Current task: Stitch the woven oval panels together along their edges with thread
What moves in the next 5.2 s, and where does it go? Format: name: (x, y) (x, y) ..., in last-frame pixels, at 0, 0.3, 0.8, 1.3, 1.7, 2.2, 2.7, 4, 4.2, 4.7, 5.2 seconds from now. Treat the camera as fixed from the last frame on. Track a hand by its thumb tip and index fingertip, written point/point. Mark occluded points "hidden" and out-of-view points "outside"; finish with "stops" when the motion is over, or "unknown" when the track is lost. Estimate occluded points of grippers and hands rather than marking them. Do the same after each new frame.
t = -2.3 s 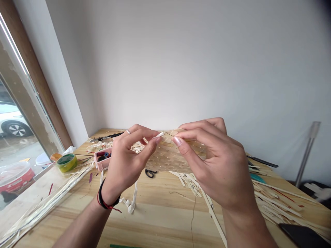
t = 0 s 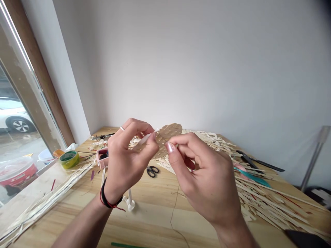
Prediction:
woven oval bamboo panel: (162, 140) (162, 140) (164, 139) (163, 139) (164, 139) (163, 136) (170, 134) (177, 152) (177, 153) (178, 152) (170, 162)
needle with brown thread: (163, 138) (163, 138) (163, 138) (165, 138) (163, 138) (162, 140) (163, 139) (180, 151) (181, 152) (179, 155) (160, 141)
white twisted binding ribbon: (130, 200) (130, 200) (130, 201) (130, 201) (130, 202) (130, 204) (132, 207) (135, 204) (138, 205) (147, 204) (145, 200)
left hand: (151, 136)/(154, 140) (152, 135)/(155, 141) (152, 136)/(156, 142) (151, 136)/(155, 142) (152, 136)/(156, 142) (150, 136)/(156, 143) (156, 139)/(161, 146) (170, 149)/(179, 158) (171, 150)/(179, 158) (172, 150)/(178, 155) (158, 136)/(154, 140)
right hand: (170, 147)/(170, 156) (170, 147)/(171, 155) (170, 146)/(171, 158) (171, 147)/(171, 159) (170, 147)/(170, 159) (168, 149)/(164, 160) (170, 148)/(164, 157) (192, 141)/(187, 145) (185, 144)/(181, 149) (181, 144)/(179, 151) (201, 128)/(194, 134)

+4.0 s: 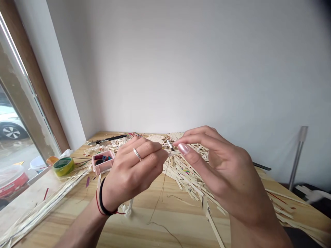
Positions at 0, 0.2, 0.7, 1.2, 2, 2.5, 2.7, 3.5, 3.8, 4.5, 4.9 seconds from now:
woven oval bamboo panel: (167, 156) (167, 156) (168, 155) (162, 165) (149, 155) (146, 156) (145, 158) (147, 159) (155, 169) (163, 174) (163, 177)
needle with brown thread: (170, 155) (170, 155) (169, 159) (153, 146) (140, 135) (139, 135) (139, 137) (141, 137) (149, 142) (155, 146) (157, 146)
white twisted binding ribbon: (128, 207) (131, 207) (139, 206) (139, 204) (127, 198) (123, 198) (123, 200) (122, 202) (123, 203) (135, 197) (137, 200)
short bamboo strip piece: hidden (187, 212) (187, 212) (187, 212) (181, 219) hidden hidden hidden hidden (178, 149) (179, 154)
left hand: (161, 153)/(168, 161) (162, 153)/(169, 161) (163, 154)/(169, 159) (151, 141)/(148, 145) (136, 133)/(137, 137) (137, 133)/(135, 138) (136, 134)/(135, 139) (140, 135)/(137, 140) (149, 141)/(145, 146) (155, 145)/(151, 149) (157, 145)/(153, 149)
right hand: (179, 145)/(175, 149) (174, 148)/(171, 153) (171, 148)/(170, 155) (189, 133)/(183, 138) (181, 218)/(182, 222) (183, 211)/(179, 217) (191, 218)/(183, 224) unknown

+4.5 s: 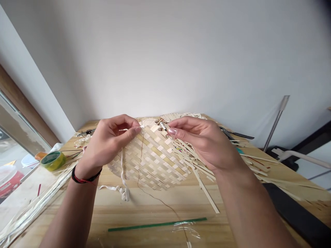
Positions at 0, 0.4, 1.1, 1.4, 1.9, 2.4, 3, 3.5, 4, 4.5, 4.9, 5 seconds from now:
woven oval bamboo panel: (153, 157) (153, 160) (153, 155) (152, 155) (153, 158) (153, 159) (153, 158) (152, 156) (156, 160) (157, 163) (150, 170) (148, 172)
needle with brown thread: (143, 129) (145, 129) (147, 130) (147, 132) (149, 134) (150, 135) (150, 135) (148, 134) (158, 139) (160, 137) (192, 119) (199, 116)
white twisted binding ribbon: (124, 185) (127, 187) (129, 188) (130, 188) (130, 189) (130, 189) (131, 190) (130, 190) (134, 194) (136, 194) (124, 198) (121, 201)
short bamboo strip piece: (167, 128) (167, 133) (166, 131) (166, 131) (165, 134) (165, 135) (165, 134) hidden hidden hidden hidden hidden
left hand: (142, 128)/(139, 133) (145, 128)/(141, 133) (146, 128)/(143, 133) (146, 129)/(143, 135) (148, 131)/(145, 137) (148, 131)/(145, 137) (150, 132)/(146, 137) (149, 130)/(145, 136) (152, 141)/(154, 145) (154, 147)/(158, 153) (154, 150)/(153, 155) (153, 150)/(152, 157)
right hand: (166, 130)/(165, 128) (164, 135)/(165, 133) (164, 131)/(162, 128) (164, 133)/(162, 127) (159, 137)/(165, 135) (159, 137)/(163, 136) (159, 136)/(163, 136) (168, 124)/(170, 125) (155, 138)/(153, 137) (160, 133)/(162, 133) (200, 106)/(204, 112) (206, 104)/(211, 110)

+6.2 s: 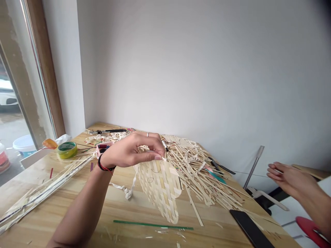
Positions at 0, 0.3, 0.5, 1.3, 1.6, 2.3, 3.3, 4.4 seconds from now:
woven oval bamboo panel: (159, 186) (156, 185) (153, 186) (164, 190) (159, 185) (161, 184) (166, 182) (166, 181)
needle with brown thread: hidden hidden hidden (196, 151) (177, 152) (168, 161) (168, 159) (168, 152)
white twisted binding ribbon: (130, 191) (130, 190) (131, 190) (150, 188) (148, 178) (149, 175) (160, 182) (142, 188)
left hand: (164, 159)/(162, 163) (160, 158)/(158, 161) (159, 159)/(155, 163) (165, 160)/(157, 165) (162, 158)/(148, 160) (164, 160)/(147, 160) (167, 158)/(163, 161) (170, 154)/(164, 156)

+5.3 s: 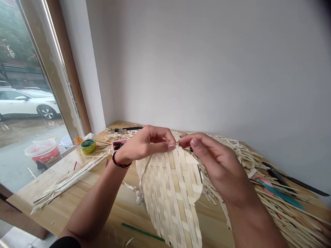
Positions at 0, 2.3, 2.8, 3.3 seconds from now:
woven oval bamboo panel: (170, 193) (138, 126) (125, 125) (176, 142)
needle with brown thread: (179, 144) hidden hidden (209, 140)
white twisted binding ribbon: (140, 193) (140, 175) (131, 171) (140, 171)
left hand: (182, 150)/(171, 151) (120, 115)/(121, 118) (110, 114)/(108, 115) (161, 121)/(158, 127)

